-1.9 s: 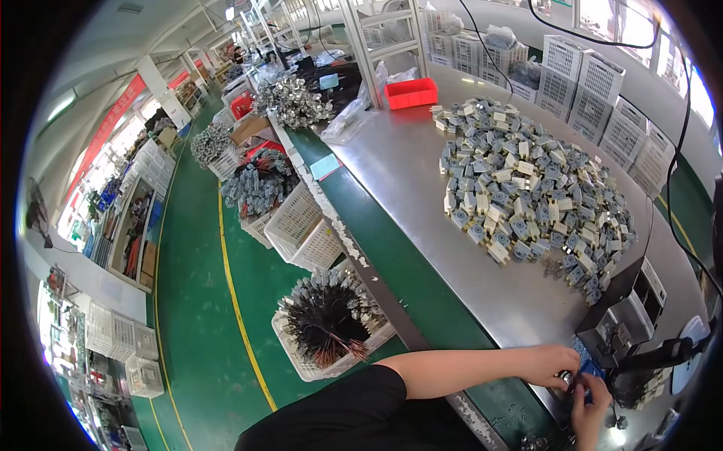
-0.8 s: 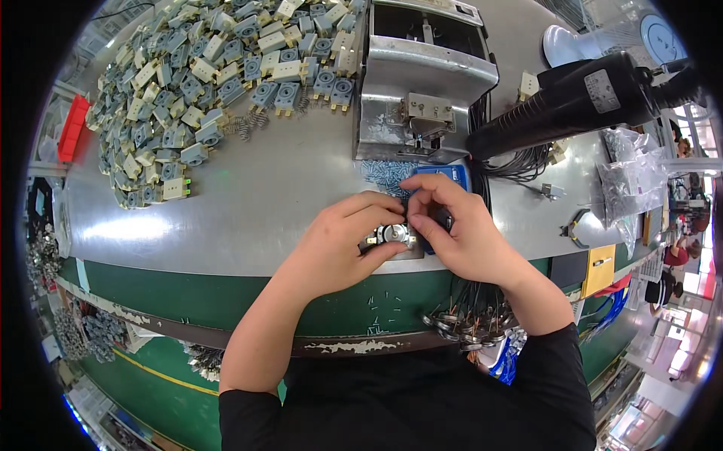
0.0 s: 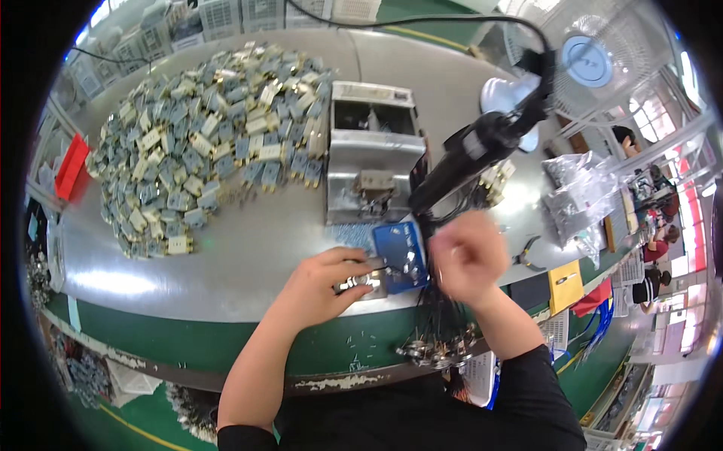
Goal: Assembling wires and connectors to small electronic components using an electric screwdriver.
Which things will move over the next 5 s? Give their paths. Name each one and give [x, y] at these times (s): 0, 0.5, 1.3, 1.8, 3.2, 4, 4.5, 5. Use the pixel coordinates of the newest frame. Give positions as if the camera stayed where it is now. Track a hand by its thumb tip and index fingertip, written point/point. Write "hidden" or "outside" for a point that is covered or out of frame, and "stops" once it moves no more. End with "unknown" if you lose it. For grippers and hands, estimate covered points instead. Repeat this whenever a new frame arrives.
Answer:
black electric screwdriver: [469, 156] [455, 142] [451, 117] [452, 135] [449, 252] [464, 122] [447, 121] [445, 127]
right hand: [433, 244]/[439, 225] [499, 146]/[420, 112] [499, 122]/[427, 83] [505, 148]/[423, 99] [495, 308]/[404, 226] [528, 126]/[445, 73] [497, 128]/[425, 81] [484, 144]/[418, 90]

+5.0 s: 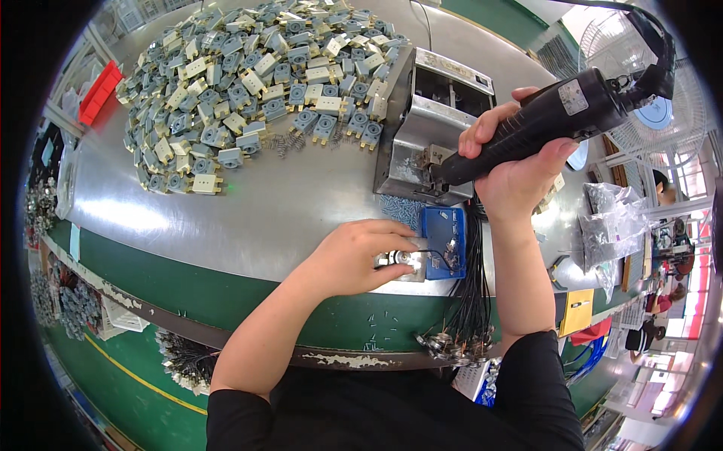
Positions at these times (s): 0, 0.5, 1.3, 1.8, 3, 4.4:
black electric screwdriver: [540, 124] [505, 198] [496, 204] [487, 231] [506, 186] [525, 167]
thermostat switch with metal disc and black lead: [398, 258] [394, 255] [395, 256] [392, 256] [403, 282] [573, 162]
left hand: [401, 271]/[412, 250] [409, 268]/[413, 247] [410, 271]/[410, 248] [410, 270]/[407, 248] [405, 287]/[410, 275] [425, 349]/[448, 329]
right hand: [583, 154]/[511, 80] [576, 234]/[462, 121] [560, 250]/[451, 132] [543, 302]/[448, 189] [496, 232]/[535, 160] [548, 163]/[570, 155]

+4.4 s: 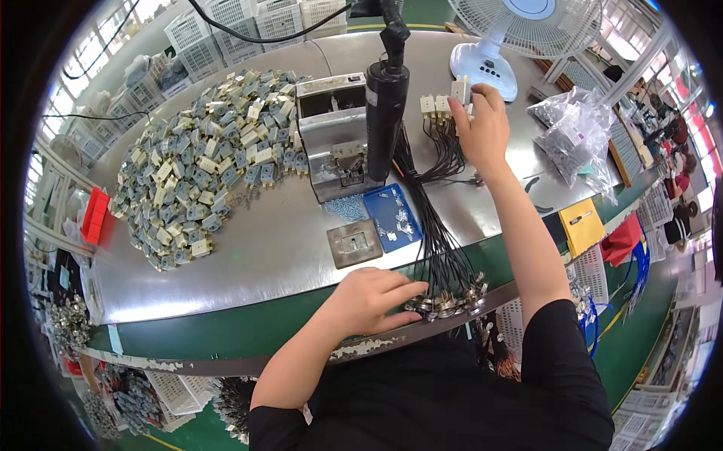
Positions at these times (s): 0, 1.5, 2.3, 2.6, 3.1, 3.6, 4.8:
left hand: [415, 316]/[423, 289] outside outside outside [436, 314]/[434, 276] [437, 312]/[436, 266] [427, 325]/[428, 282]
right hand: [448, 108]/[465, 89] [422, 210]/[433, 216] [421, 224]/[429, 222] [421, 242]/[415, 226] [430, 242]/[424, 226] [428, 240]/[423, 227] [437, 231]/[435, 217]

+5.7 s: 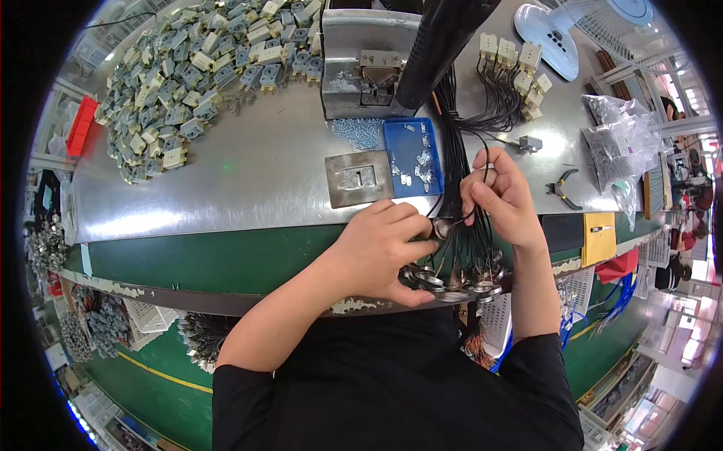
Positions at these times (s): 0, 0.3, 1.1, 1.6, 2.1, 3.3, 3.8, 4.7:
round metal disc with black lead: [441, 229] [432, 194] [378, 183] [339, 171] [379, 190] [355, 224] [357, 199] [345, 164]
left hand: [421, 292]/[422, 251] [438, 249]/[424, 181] [370, 202]/[353, 188] [352, 196]/[342, 149] [373, 192]/[404, 182] [376, 227]/[382, 217] [350, 200]/[369, 191] [347, 167]/[353, 153]
right hand: [471, 184]/[470, 164] [467, 171]/[458, 136] [415, 181]/[405, 175] [383, 171]/[380, 163] [413, 192]/[410, 185] [376, 222]/[397, 205] [377, 175]/[362, 154] [382, 166]/[354, 147]

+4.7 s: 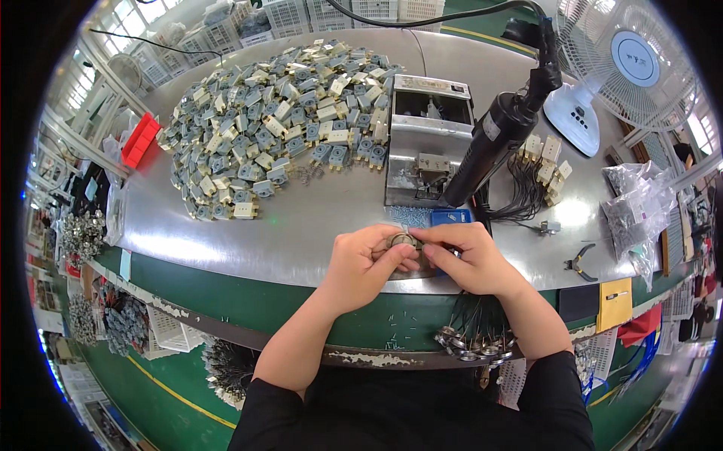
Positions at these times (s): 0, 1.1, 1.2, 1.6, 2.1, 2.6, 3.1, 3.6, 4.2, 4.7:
round metal disc with black lead: [402, 245] [406, 254] [407, 258] [411, 257] [464, 245] [434, 251] [428, 251] [450, 213] [486, 225] [468, 237]
grey and cream switch block: [244, 210] [244, 210] [244, 210] [244, 210] [243, 226] [323, 260] [372, 255] [316, 234] [409, 255] [409, 257]
left hand: [404, 247]/[409, 236] [413, 257]/[415, 261] [416, 264]/[415, 273] [418, 283]/[420, 272] [243, 235]/[239, 217] [335, 278]/[322, 245] [377, 272]/[379, 239] [319, 205]/[321, 227] [422, 270]/[397, 252] [388, 229]/[387, 217]
right hand: [431, 249]/[411, 232] [432, 257]/[416, 245] [436, 260]/[418, 249] [443, 274]/[426, 256] [472, 249]/[464, 244] [464, 251]/[460, 245] [461, 253]/[458, 245] [466, 238]/[458, 231] [463, 237]/[464, 233] [462, 248]/[457, 241]

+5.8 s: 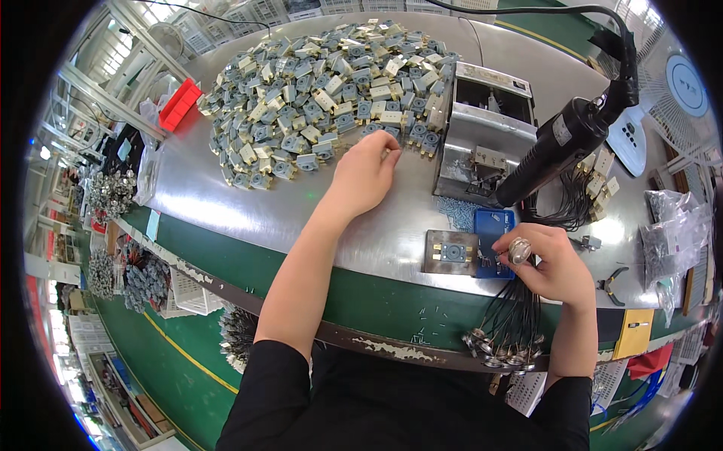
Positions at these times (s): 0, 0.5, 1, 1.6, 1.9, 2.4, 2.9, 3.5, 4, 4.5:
round metal disc with black lead: [520, 250] [497, 261] [492, 225] [449, 249] [446, 246] [454, 252] [456, 254] [452, 256] [461, 254] [442, 251]
grey and cream switch block: [452, 253] [452, 253] [452, 253] [454, 253] [454, 254] [442, 252] [441, 255] [439, 255] [440, 252] [417, 245]
small coil spring: hidden [438, 232] [455, 252] hidden hidden hidden hidden hidden hidden hidden
left hand: [395, 157]/[390, 148] [430, 229]/[443, 220] [448, 261]/[453, 247] [447, 264]/[457, 236] [446, 259]/[450, 236] [457, 264]/[457, 241] [454, 269]/[454, 247] [455, 270]/[459, 249] [447, 265]/[449, 243] [427, 257]/[430, 240]
right hand: [508, 260]/[504, 250] [506, 284]/[499, 283] [511, 249]/[502, 239] [474, 260]/[467, 251] [475, 244]/[478, 242] [477, 251]/[479, 246] [476, 250]/[474, 246] [481, 249]/[476, 244] [481, 240]/[469, 222] [466, 249]/[464, 237]

